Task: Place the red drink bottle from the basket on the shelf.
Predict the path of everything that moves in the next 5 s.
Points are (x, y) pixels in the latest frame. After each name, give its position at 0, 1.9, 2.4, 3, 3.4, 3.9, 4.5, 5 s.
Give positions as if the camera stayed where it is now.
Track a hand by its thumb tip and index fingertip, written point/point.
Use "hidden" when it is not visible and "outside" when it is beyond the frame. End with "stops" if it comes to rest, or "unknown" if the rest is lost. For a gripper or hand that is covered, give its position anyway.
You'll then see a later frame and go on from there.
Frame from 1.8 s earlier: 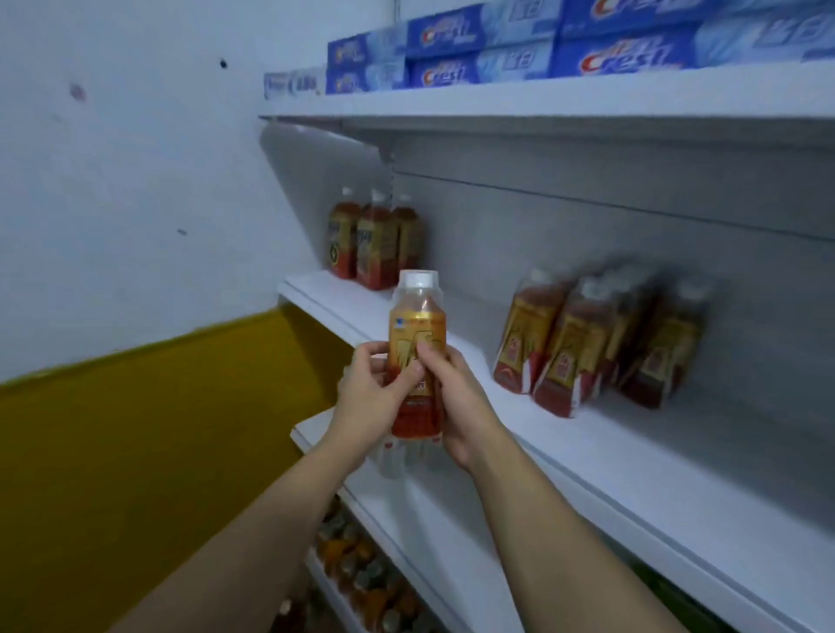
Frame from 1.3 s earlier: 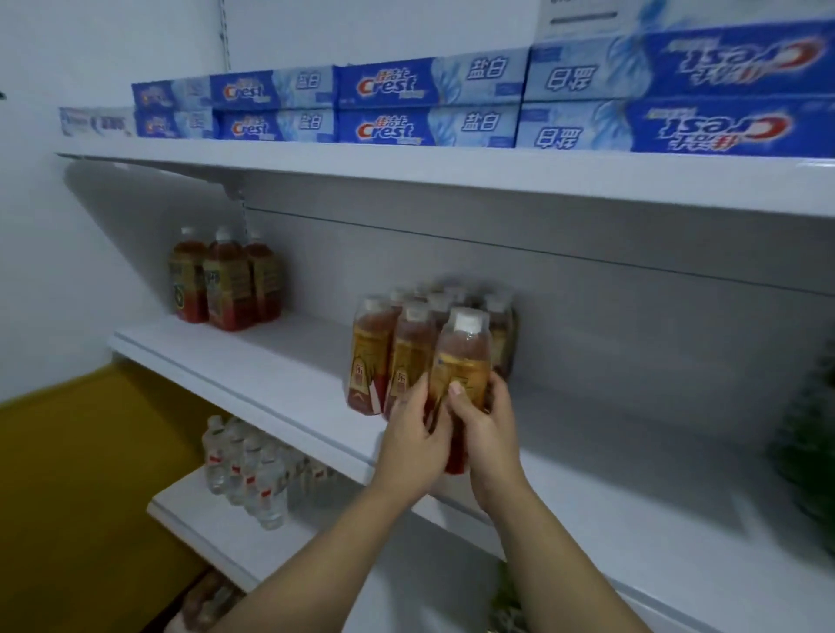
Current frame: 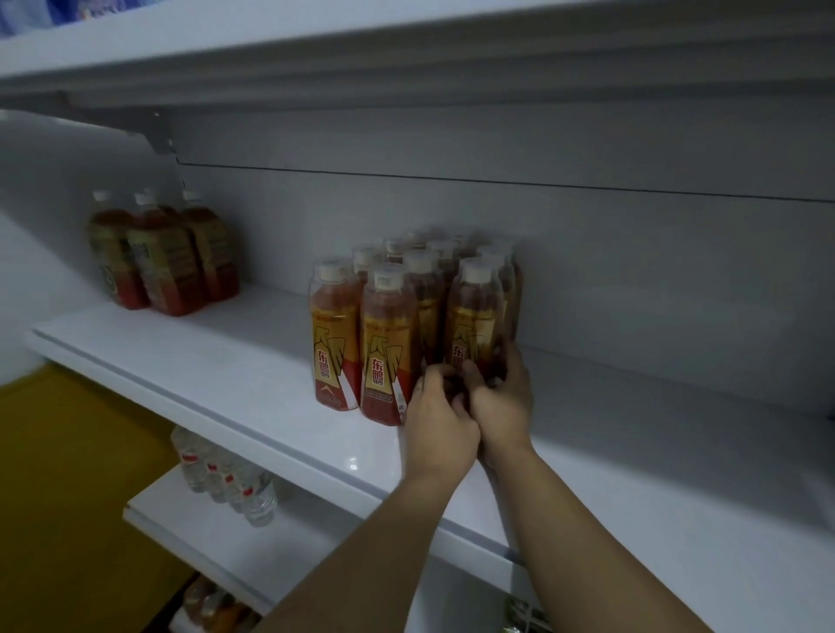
red drink bottle with gold label: hidden outside outside outside outside outside (192, 388) (415, 359)
left hand: (461, 393)/(463, 370) outside outside outside outside outside outside/(86, 370) (415, 395)/(394, 329)
right hand: (462, 361)/(488, 328) outside unknown

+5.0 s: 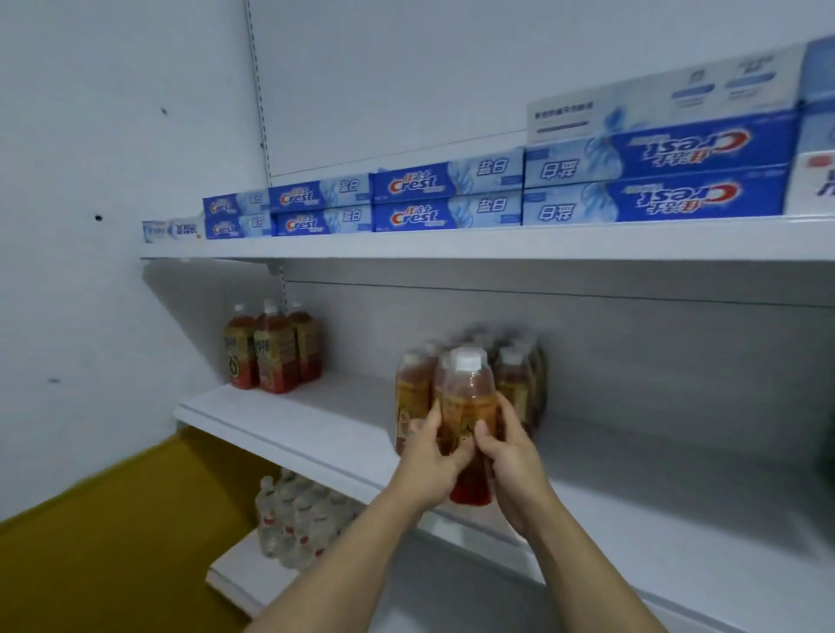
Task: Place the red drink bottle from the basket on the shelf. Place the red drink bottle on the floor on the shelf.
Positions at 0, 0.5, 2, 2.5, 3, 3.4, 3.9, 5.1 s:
red drink bottle with gold label: (468, 424) (508, 428) (492, 422) stops
left hand: (481, 431)/(465, 392) (503, 467)/(487, 426) (498, 563)/(497, 527) outside outside outside outside outside
right hand: (473, 426)/(477, 389) (509, 451)/(530, 416) (510, 577)/(522, 551) outside outside outside outside outside

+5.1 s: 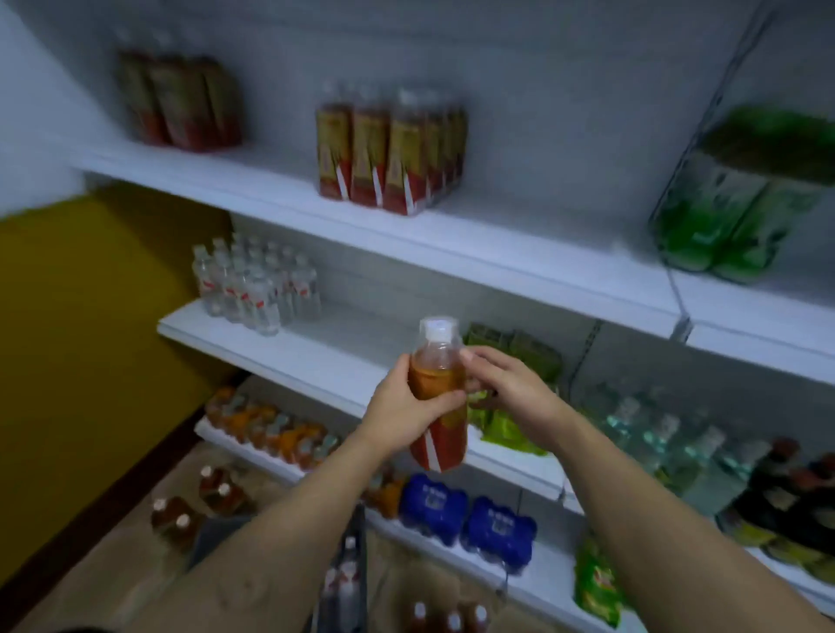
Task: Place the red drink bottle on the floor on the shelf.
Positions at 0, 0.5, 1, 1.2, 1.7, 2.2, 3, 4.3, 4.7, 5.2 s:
red drink bottle with gold label: (438, 395) (415, 175) (526, 185) (536, 194) (490, 174) (486, 145) (483, 149) (477, 135) stops
left hand: (468, 398)/(439, 365) (462, 138)/(385, 121) (583, 161)/(512, 128) (559, 184)/(522, 150) (474, 189)/(471, 168) (478, 188)/(469, 154) (469, 197)/(470, 157) (554, 354)/(559, 343) (501, 522)/(492, 507) (479, 632)/(474, 623)
right hand: (455, 359)/(448, 357) (373, 241)/(407, 173) (506, 228)/(535, 190) (523, 232)/(546, 192) (472, 195)/(495, 177) (470, 160)/(491, 154) (469, 173)/(490, 171) (584, 376)/(593, 351) (519, 550)/(520, 525) outside

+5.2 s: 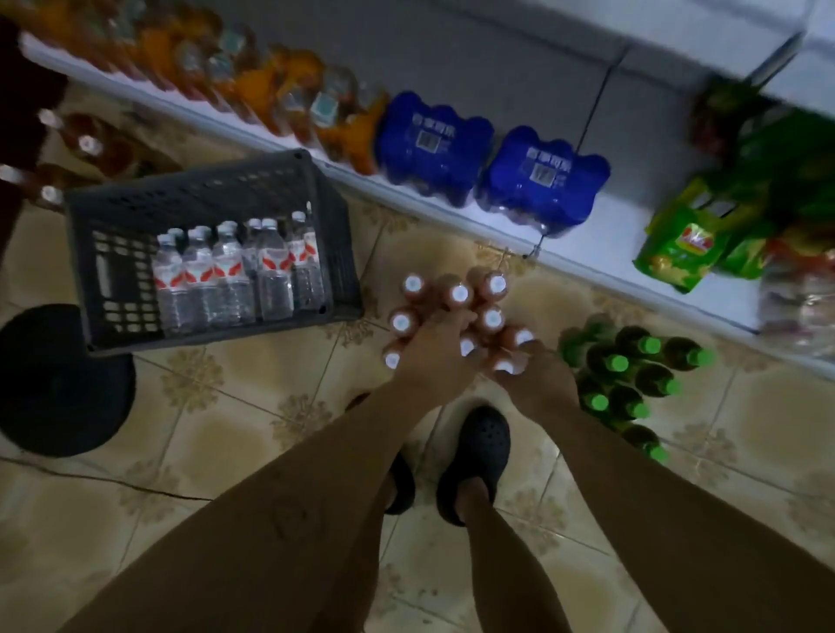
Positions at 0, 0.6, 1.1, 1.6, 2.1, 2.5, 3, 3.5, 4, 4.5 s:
red drink bottle with gold label: (497, 363) (492, 362) (501, 370) (583, 92) hidden hidden hidden hidden hidden hidden
left hand: (485, 344)/(479, 329) (492, 358)/(487, 339) (486, 374)/(491, 342) (610, 161)/(560, 67) unknown
right hand: (488, 360)/(504, 346) (489, 371)/(511, 354) (498, 372)/(516, 369) outside/(718, 78) unknown

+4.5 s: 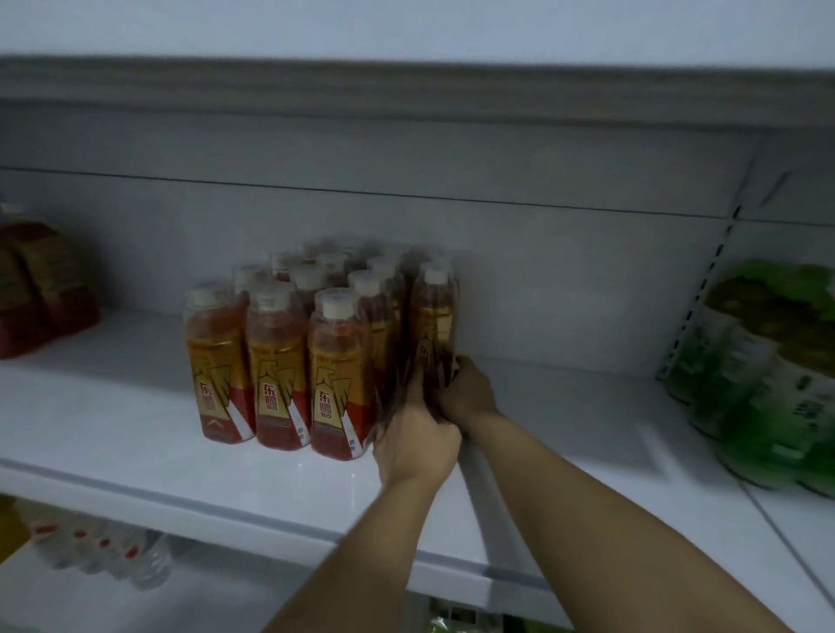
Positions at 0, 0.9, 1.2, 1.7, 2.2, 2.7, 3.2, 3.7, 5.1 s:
left hand: (440, 419)/(419, 356) (592, 488)/(562, 443) outside/(676, 589) outside outside outside outside outside outside
right hand: (418, 367)/(442, 359) (603, 501)/(594, 452) outside/(693, 577) outside outside outside outside outside outside

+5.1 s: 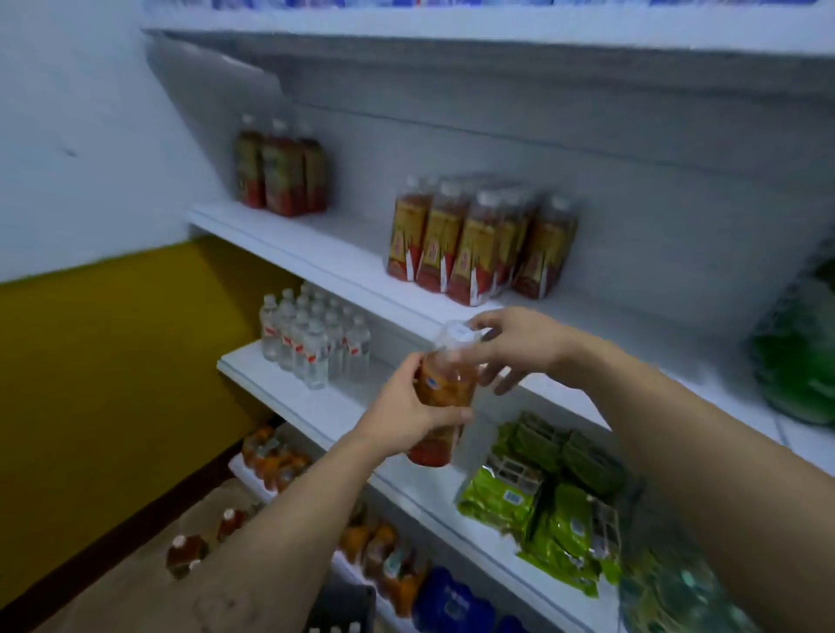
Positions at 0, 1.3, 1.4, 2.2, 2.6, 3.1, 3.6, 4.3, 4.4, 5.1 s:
red drink bottle with gold label: (444, 395) (555, 262) (553, 255) (536, 246) (537, 249) (534, 249) (534, 249) hidden hidden hidden
left hand: (471, 418)/(448, 369) (552, 279)/(538, 266) (545, 274)/(533, 261) (531, 298)/(523, 267) (530, 296)/(523, 272) (530, 309)/(542, 299) (455, 427)/(459, 423) outside outside outside
right hand: (446, 358)/(454, 342) (536, 286)/(547, 271) (535, 280)/(545, 265) (520, 271)/(544, 266) (522, 287)/(551, 265) (543, 322)/(541, 306) (468, 440)/(469, 425) outside outside outside

